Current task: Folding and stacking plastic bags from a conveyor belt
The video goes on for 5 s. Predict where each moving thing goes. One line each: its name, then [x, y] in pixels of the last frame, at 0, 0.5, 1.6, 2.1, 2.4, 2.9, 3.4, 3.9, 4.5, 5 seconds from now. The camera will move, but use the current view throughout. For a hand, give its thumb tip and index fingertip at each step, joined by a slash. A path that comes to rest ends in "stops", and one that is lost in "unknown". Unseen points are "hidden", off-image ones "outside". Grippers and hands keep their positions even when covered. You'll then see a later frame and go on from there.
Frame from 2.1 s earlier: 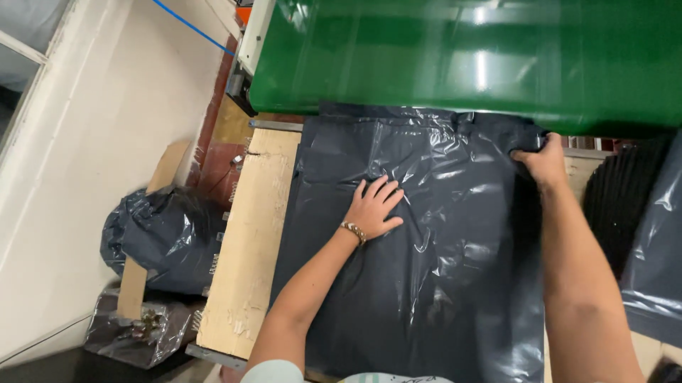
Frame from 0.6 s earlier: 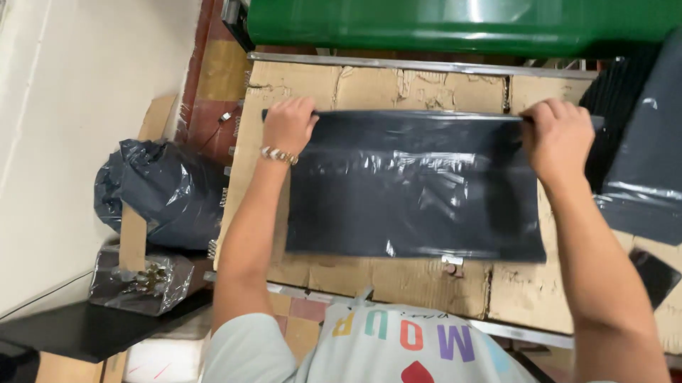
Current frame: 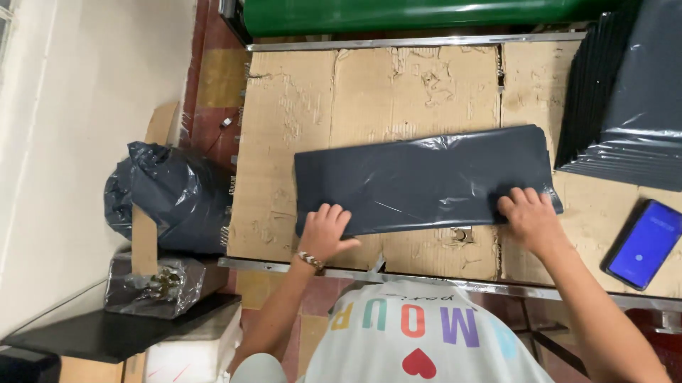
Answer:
black plastic bag bundle: [426, 181] [427, 179] [423, 185] [427, 201] [455, 188] [454, 190] [454, 187] [446, 187] [618, 180] outside
left hand: [364, 242]/[346, 217] [360, 204]/[344, 174] [350, 233]/[353, 219] [401, 233]/[399, 227] [382, 182]/[379, 181] [405, 177]/[394, 175] [434, 156]/[421, 145] [432, 152]/[415, 145] [547, 167]/[531, 152] outside
right hand: [504, 218]/[500, 206] [455, 196]/[475, 167] [384, 242]/[387, 212] [394, 260]/[394, 249] [470, 230]/[460, 230] [464, 239]/[465, 234] [631, 287]/[649, 274] [655, 284]/[663, 271] [564, 260]/[598, 218] outside

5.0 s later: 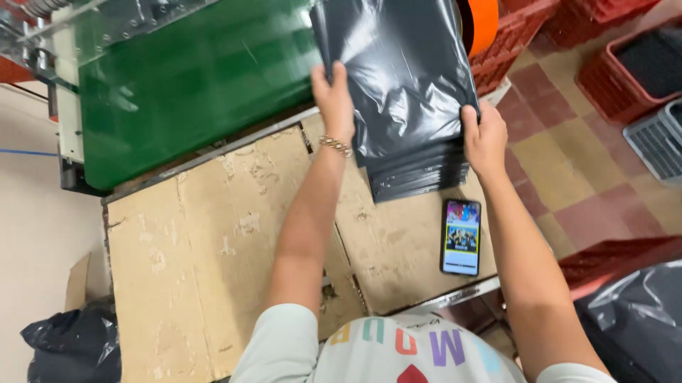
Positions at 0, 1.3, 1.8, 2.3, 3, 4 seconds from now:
black plastic bag bundle: [396, 74] [398, 105] stops
left hand: [336, 65]/[326, 66] [368, 163]/[361, 140] [220, 270]/[218, 268] [220, 275]/[218, 277] [217, 276]/[214, 279] [208, 157]/[226, 156]
right hand: [469, 108]/[471, 123] [410, 170]/[409, 156] [314, 241]/[317, 217] [311, 234]/[326, 214] [307, 229]/[321, 209] [310, 229]/[317, 212]

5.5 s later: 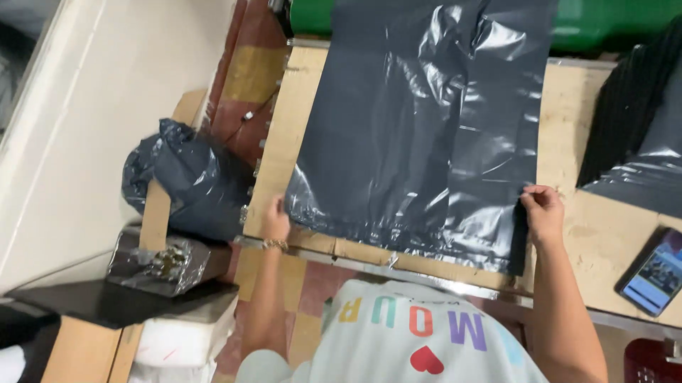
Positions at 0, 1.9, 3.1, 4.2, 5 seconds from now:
black plastic bag bundle: [426, 122] [449, 143] [427, 147] [427, 151] [432, 153]
left hand: [285, 214]/[285, 202] [279, 90]/[279, 92] [296, 227]/[292, 223] [399, 127]/[397, 100] [367, 115]/[364, 91]
right hand: [523, 194]/[527, 189] outside/[681, 121] [529, 274]/[542, 252] [499, 99]/[531, 88] [547, 120]/[543, 100]

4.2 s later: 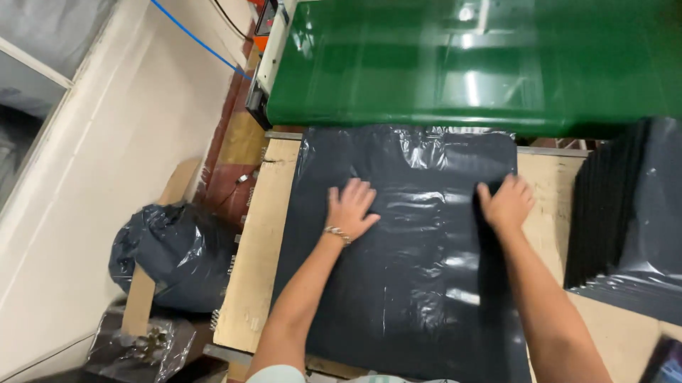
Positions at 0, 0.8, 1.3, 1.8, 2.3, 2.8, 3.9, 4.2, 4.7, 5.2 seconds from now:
black plastic bag bundle: [405, 250] [409, 264] [405, 280] [404, 285] [408, 274] [406, 283] [411, 277] [416, 323] [459, 298] [468, 311]
left hand: [378, 217]/[374, 191] [345, 205]/[343, 180] [286, 192]/[284, 177] [315, 198]/[319, 186] [279, 270]/[286, 266] [388, 315]/[384, 279] [339, 313]/[337, 311] [396, 318]/[398, 314] [399, 283]/[388, 286] [463, 285]/[457, 270]
right hand: [478, 187]/[510, 175] [527, 217]/[520, 198] [533, 220]/[517, 203] [486, 216]/[486, 203] [523, 296]/[524, 294] [388, 305]/[391, 275] [365, 340]/[368, 295] [390, 382]/[381, 360] [474, 342]/[462, 334] [463, 364]/[471, 353]

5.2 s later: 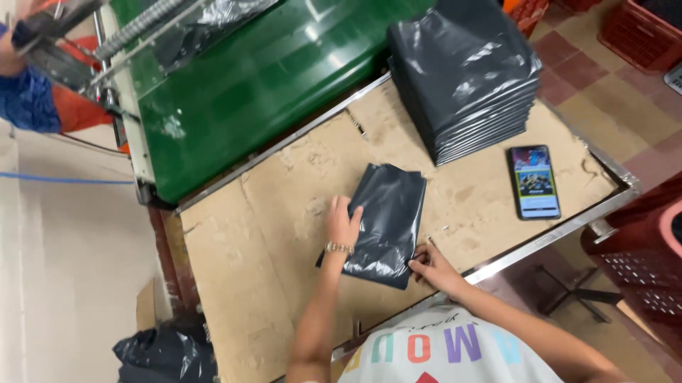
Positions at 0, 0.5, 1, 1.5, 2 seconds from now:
black plastic bag bundle: [382, 223] [439, 25] [461, 42] [462, 44] [451, 40]
left hand: [360, 208]/[350, 201] [396, 40]/[362, 45] [424, 51]/[400, 28] [495, 49]/[480, 15] [355, 211]/[339, 198]
right hand: [409, 263]/[414, 253] [515, 59]/[524, 49] [512, 49]/[526, 14] [517, 52]/[508, 29] [404, 177]/[396, 175]

